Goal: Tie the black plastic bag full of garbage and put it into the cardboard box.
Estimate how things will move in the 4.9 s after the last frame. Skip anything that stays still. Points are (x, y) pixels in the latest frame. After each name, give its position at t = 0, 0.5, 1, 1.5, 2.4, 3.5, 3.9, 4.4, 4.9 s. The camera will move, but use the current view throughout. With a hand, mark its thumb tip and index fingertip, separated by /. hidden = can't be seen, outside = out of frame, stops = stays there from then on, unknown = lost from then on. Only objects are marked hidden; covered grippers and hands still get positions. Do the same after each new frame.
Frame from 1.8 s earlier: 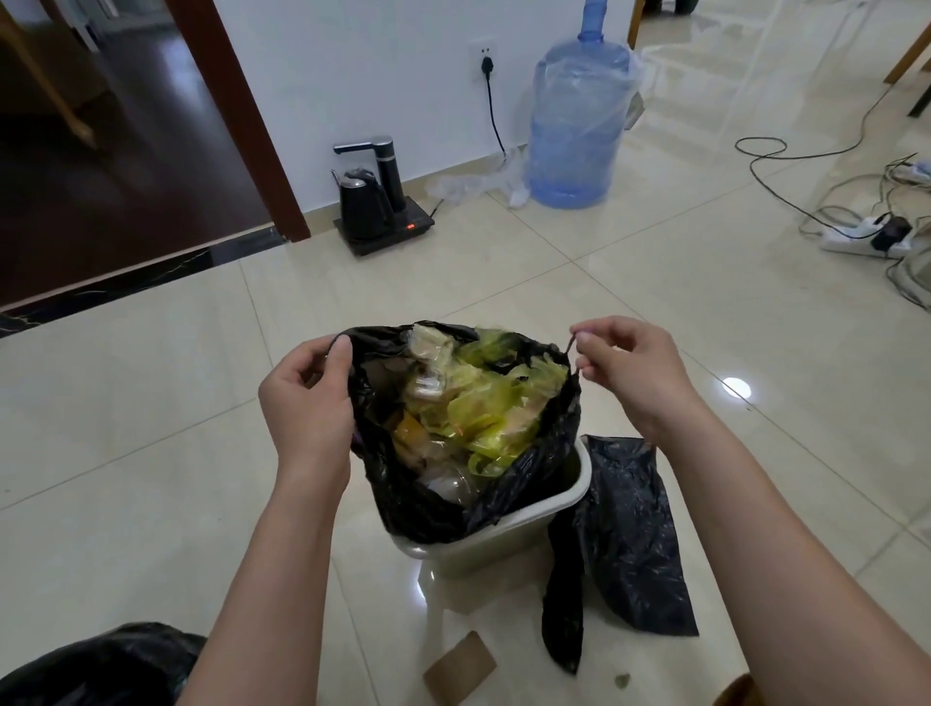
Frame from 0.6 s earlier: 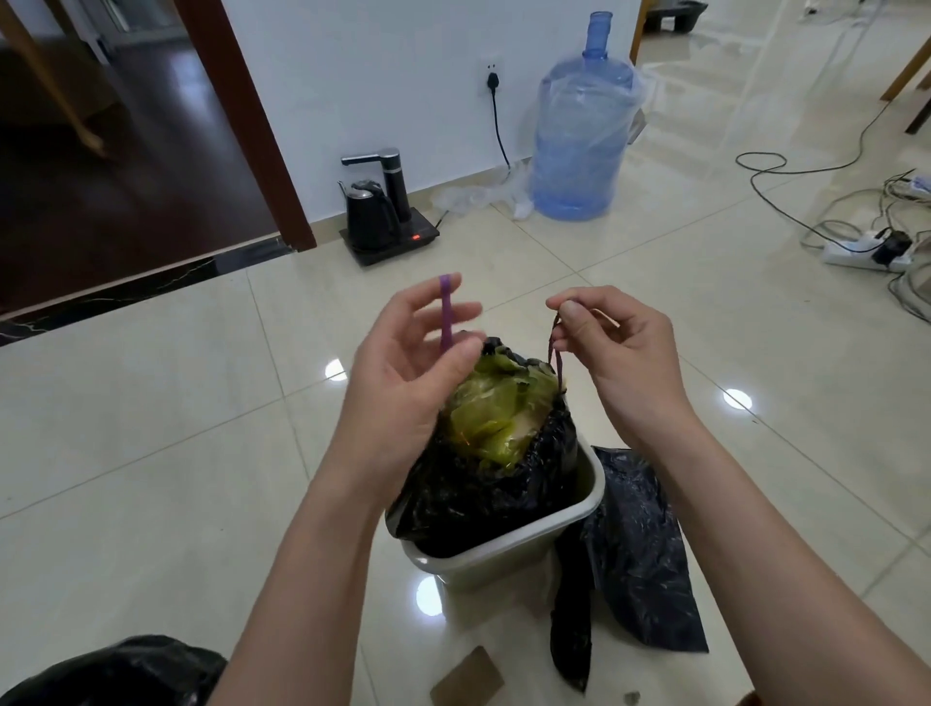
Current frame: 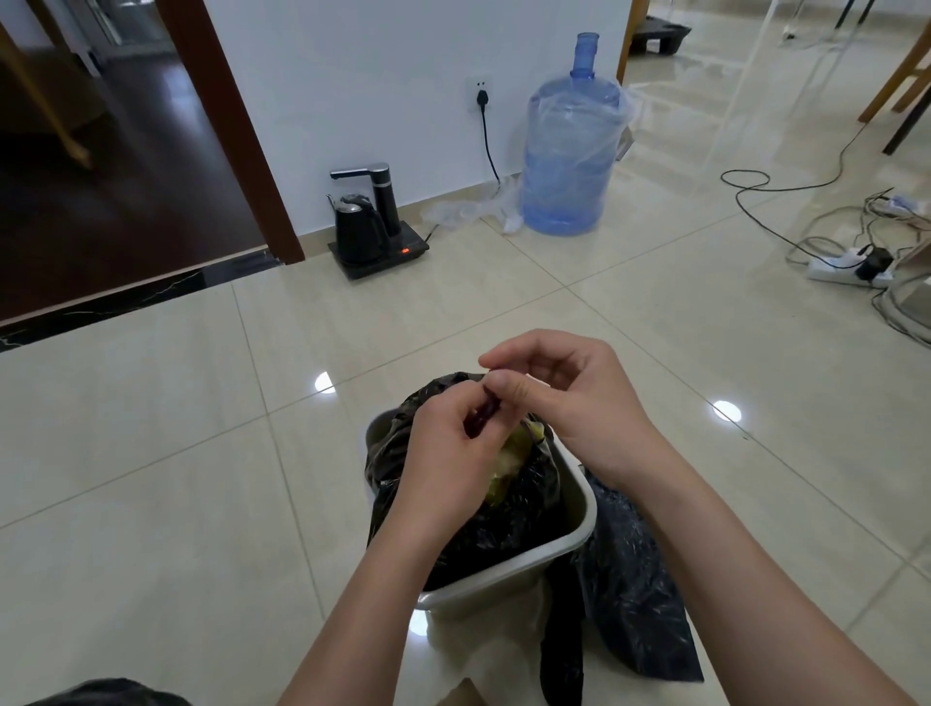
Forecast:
full black garbage bag with purple drawstring: (473, 488) (486, 493) (486, 496) (477, 492) (476, 498) (490, 498) stops
left hand: (517, 394)/(522, 415) (488, 370)/(507, 424) (485, 395)/(493, 407) (464, 425)/(474, 417) (466, 393)/(470, 404) (462, 399)/(469, 433) (524, 439)/(525, 426) (505, 422)/(522, 419) (495, 419)/(502, 414)
right hand: (487, 379)/(480, 364) (500, 395)/(495, 390) (566, 348)/(569, 354) (517, 387)/(490, 380) (498, 395)/(494, 378) (539, 384)/(534, 390) (524, 365)/(517, 368) (506, 413)/(498, 401) (507, 423)/(518, 417)

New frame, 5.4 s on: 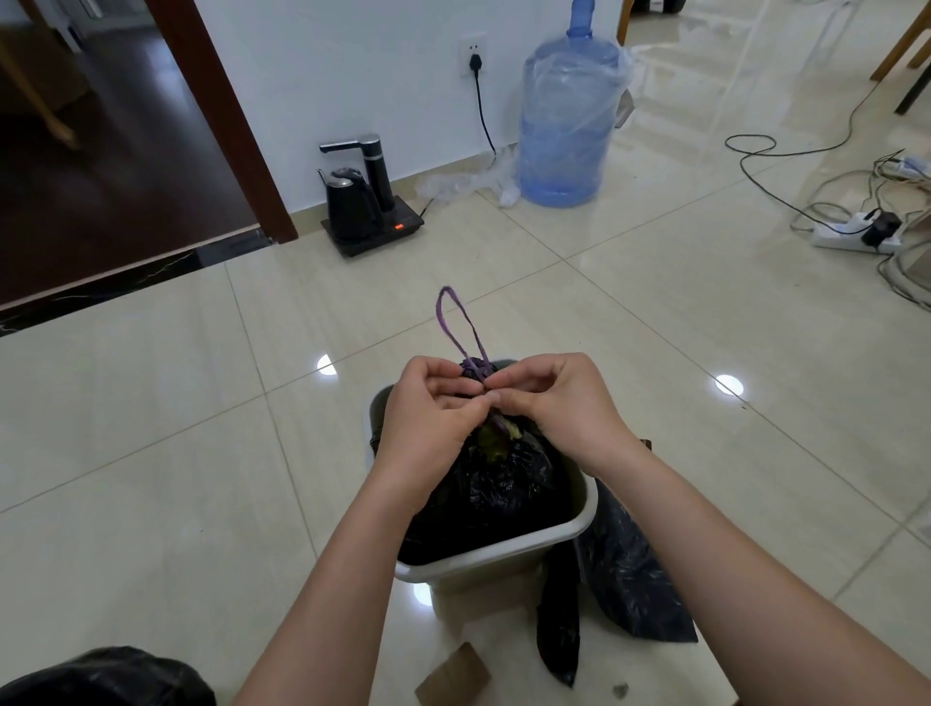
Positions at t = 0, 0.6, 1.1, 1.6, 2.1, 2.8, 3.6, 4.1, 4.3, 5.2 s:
full black garbage bag with purple drawstring: (483, 473) (483, 475) (484, 474) (483, 472) (477, 466) (470, 459) (473, 439) (463, 396) (448, 320) hidden
left hand: (488, 395)/(461, 373) (473, 402)/(470, 388) (465, 404)/(482, 400) (502, 410)/(497, 403) (458, 432)/(443, 444) (418, 510)/(399, 404) (417, 423)/(413, 428) (393, 361)/(389, 348) (337, 291)/(336, 288) unknown
right hand: (486, 398)/(487, 386) (495, 406)/(480, 399) (494, 411)/(493, 404) (503, 416)/(500, 406) (539, 395)/(529, 394) (529, 491)/(528, 394) (528, 412)/(529, 413) (522, 350)/(516, 340) (523, 272)/(521, 255) unknown

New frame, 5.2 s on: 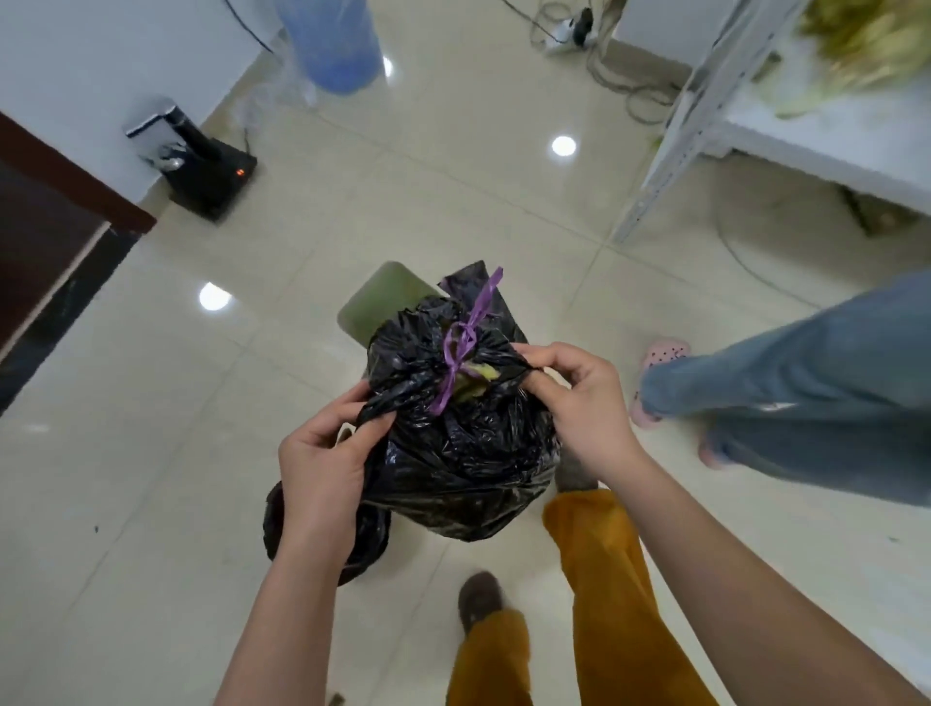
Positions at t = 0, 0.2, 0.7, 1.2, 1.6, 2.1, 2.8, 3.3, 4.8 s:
full black garbage bag with purple drawstring: (460, 419) (516, 505) outside outside outside outside outside hidden hidden
left hand: (392, 415)/(391, 411) (477, 514)/(479, 516) outside outside unknown
right hand: (518, 375)/(511, 367) (617, 501)/(616, 495) outside outside unknown

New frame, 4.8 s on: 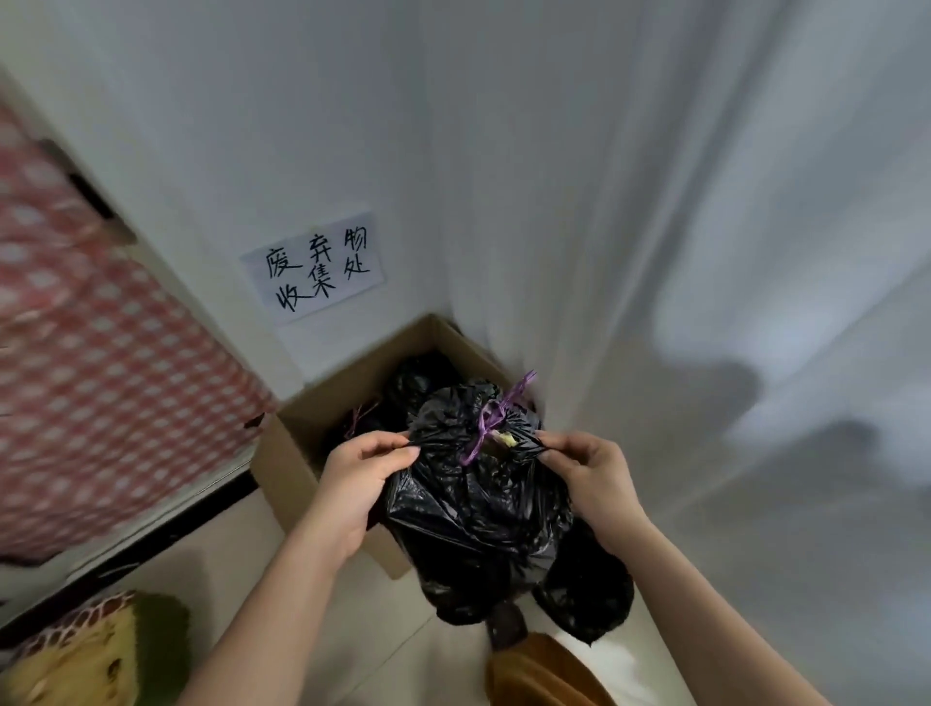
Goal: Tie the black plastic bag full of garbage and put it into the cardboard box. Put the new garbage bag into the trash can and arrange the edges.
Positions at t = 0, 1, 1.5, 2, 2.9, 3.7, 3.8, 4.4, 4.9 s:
full black garbage bag with purple drawstring: (477, 488) (372, 423) (369, 462) (364, 466) (359, 472) (359, 472) (359, 472) hidden hidden
left hand: (418, 450)/(415, 444) (325, 404)/(317, 402) (336, 455)/(330, 454) (330, 459)/(325, 455) (342, 469)/(313, 457) (319, 481)/(248, 476) (311, 497)/(234, 502) outside outside
right hand: (541, 454)/(535, 449) (393, 377)/(384, 370) (381, 415)/(373, 414) (376, 417)/(369, 417) (385, 452)/(370, 410) (320, 457)/(296, 416) (312, 474)/(279, 436) outside outside

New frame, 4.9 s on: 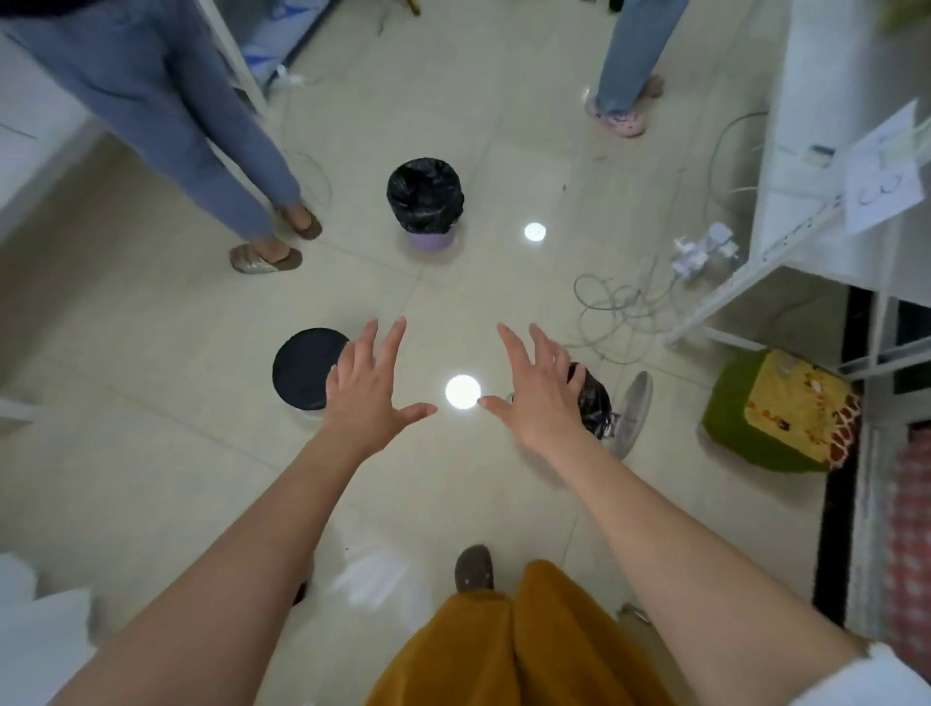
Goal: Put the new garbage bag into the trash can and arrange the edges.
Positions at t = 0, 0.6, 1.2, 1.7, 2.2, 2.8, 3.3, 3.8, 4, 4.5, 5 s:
left hand: (436, 400)/(395, 315) (424, 145)/(387, 73) outside outside outside outside outside outside outside outside outside
right hand: (481, 392)/(507, 320) (455, 156)/(472, 97) outside outside outside outside outside outside outside outside outside

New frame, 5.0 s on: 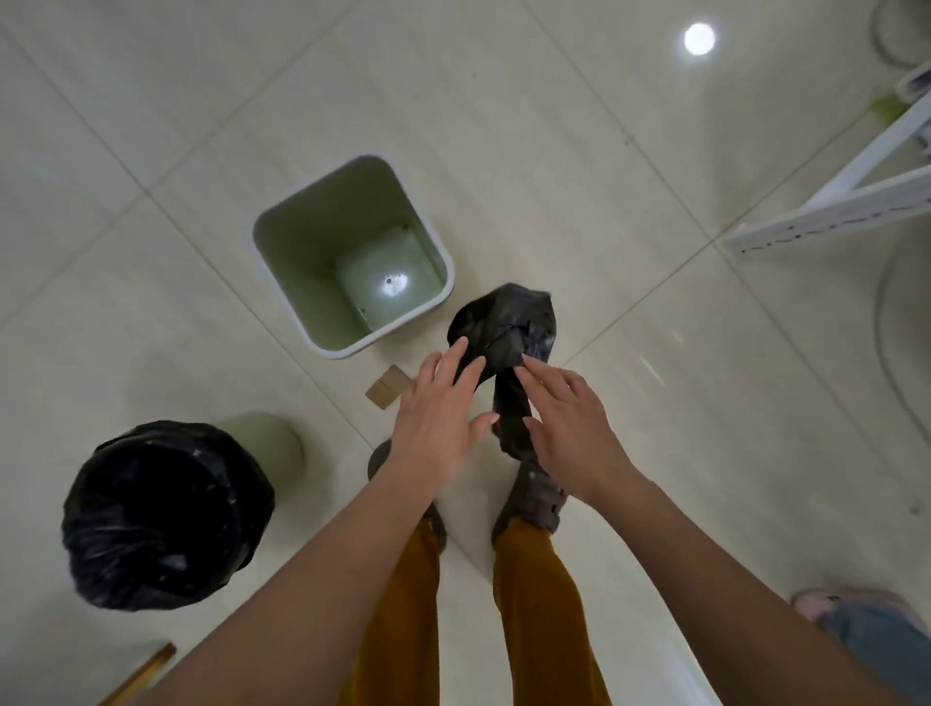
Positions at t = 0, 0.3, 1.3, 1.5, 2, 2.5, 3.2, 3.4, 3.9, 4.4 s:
empty black garbage bag: (505, 342) (524, 361) (439, 425) (439, 366) (446, 346) (445, 396) (466, 416) (469, 430) (451, 420) (423, 453)
left hand: (493, 406)/(479, 349) (469, 404)/(477, 405) (398, 384)/(394, 389) (449, 456)/(425, 395) (451, 419)/(457, 440) (414, 365)/(427, 372) (472, 493)/(452, 425) (417, 476)/(430, 484) (379, 408)/(405, 391) (268, 422)/(258, 418)
right hand: (526, 417)/(516, 363) (592, 430)/(566, 364) (508, 460)/(507, 483) (520, 387)/(502, 404) (540, 293)/(514, 301) (473, 550)/(492, 408) (560, 405)/(541, 406) (549, 400)/(532, 399) (489, 491)/(522, 420) (527, 411)/(522, 401)

